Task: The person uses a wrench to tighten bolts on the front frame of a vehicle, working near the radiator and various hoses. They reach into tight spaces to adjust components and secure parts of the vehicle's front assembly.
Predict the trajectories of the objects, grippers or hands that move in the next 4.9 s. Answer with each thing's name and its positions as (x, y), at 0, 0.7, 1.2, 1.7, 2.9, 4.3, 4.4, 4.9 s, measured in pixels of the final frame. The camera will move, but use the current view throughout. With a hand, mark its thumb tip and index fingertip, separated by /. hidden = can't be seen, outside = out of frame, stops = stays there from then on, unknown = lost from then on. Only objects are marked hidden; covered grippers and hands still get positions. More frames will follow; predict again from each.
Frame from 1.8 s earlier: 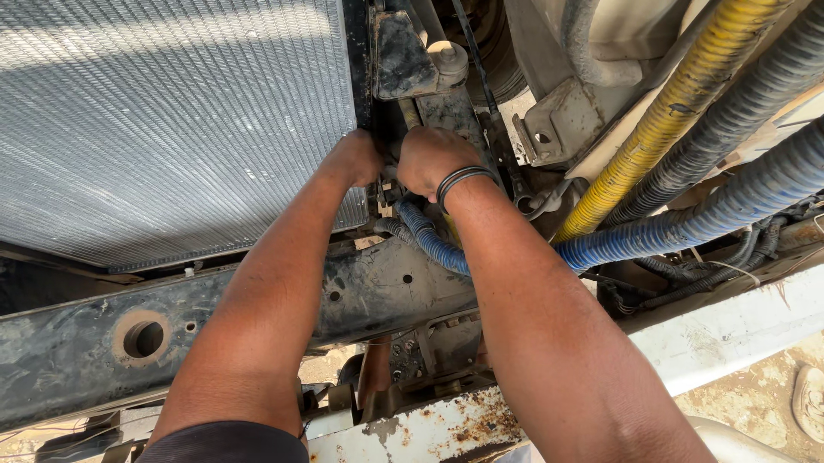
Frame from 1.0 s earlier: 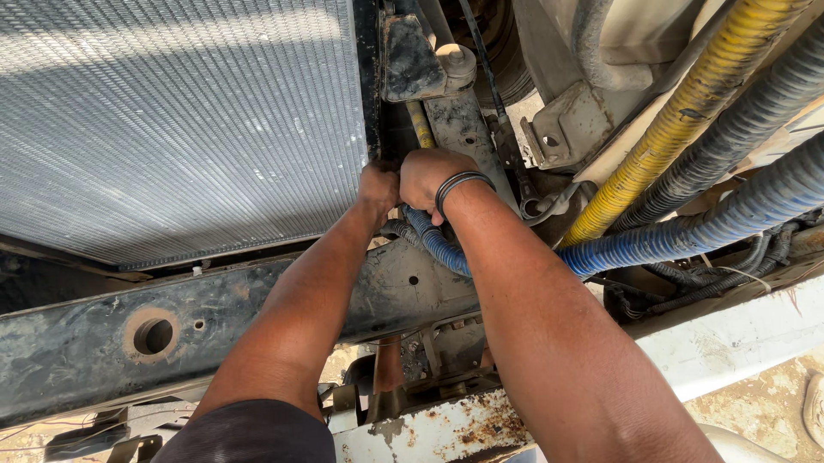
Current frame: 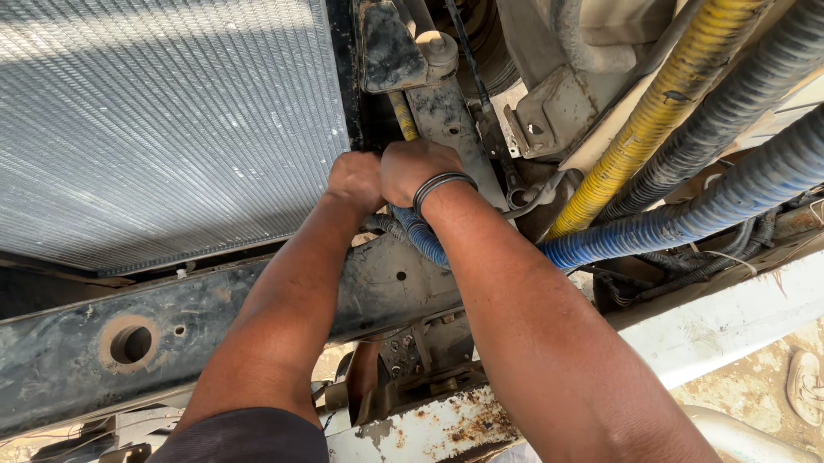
left hand: (383, 182)/(376, 185) (398, 173)/(382, 161) (385, 165)/(378, 155) (399, 154)/(368, 145) (390, 121)/(393, 107) (397, 173)/(386, 156) (392, 173)/(392, 162) (402, 183)/(397, 156)
right hand: (411, 188)/(408, 178) (402, 172)/(402, 163) (421, 162)/(416, 153) (400, 152)/(411, 130) (396, 94)/(409, 94) (410, 158)/(424, 144) (408, 155)/(419, 149) (407, 172)/(412, 168)

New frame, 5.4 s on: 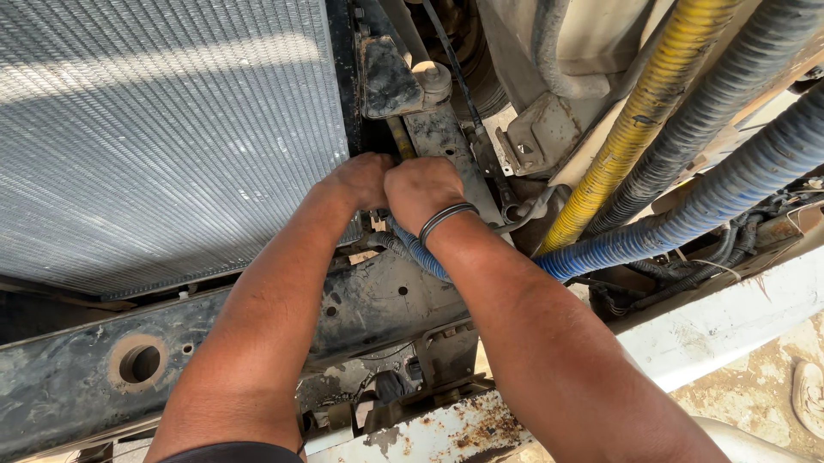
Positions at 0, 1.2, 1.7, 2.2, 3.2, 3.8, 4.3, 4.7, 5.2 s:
long silver ring wrench: hidden (400, 162) (399, 146) (392, 126) hidden (403, 152) (556, 333) (588, 421) (632, 410)
left hand: (400, 205)/(390, 177) (391, 173)/(382, 161) (399, 158)/(383, 149) (386, 135)/(381, 136) (354, 377)/(333, 359) (373, 380)/(346, 377) outside outside outside
right hand: (408, 198)/(409, 195) (413, 168)/(418, 160) (406, 157)/(416, 148) (397, 130)/(403, 124) (391, 130)/(420, 122) (399, 120)/(415, 113) (678, 369)/(672, 378) (723, 419)/(719, 444) (771, 430)/(776, 456)

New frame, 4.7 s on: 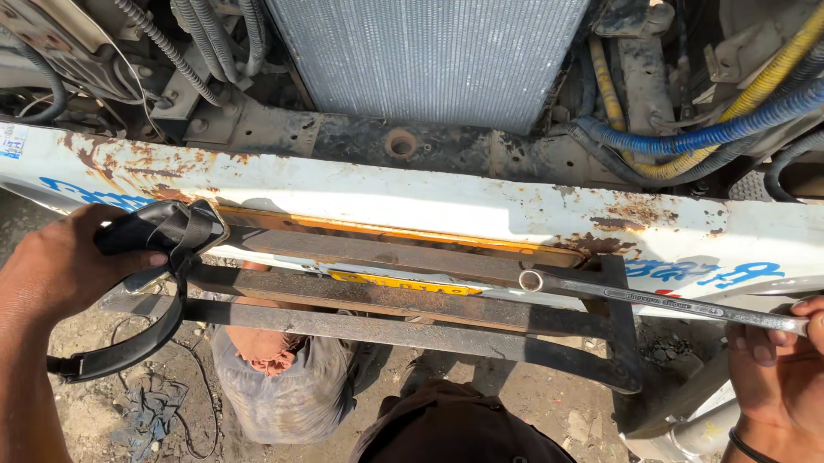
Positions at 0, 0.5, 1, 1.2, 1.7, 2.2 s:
long silver ring wrench: (682, 306) (724, 330) (733, 395) (714, 390) (531, 362) (446, 281)
black head-strap mount with phone: (148, 264) (415, 254) (487, 269) (507, 271) (476, 299) (394, 289)
left hand: (169, 262)/(112, 221) (437, 277)/(423, 210) (512, 296)/(516, 217) (532, 279)/(531, 204) outside outside/(313, 462)
right hand: (817, 324)/(803, 339) outside outside outside (635, 372)/(627, 390) (525, 313)/(528, 320)

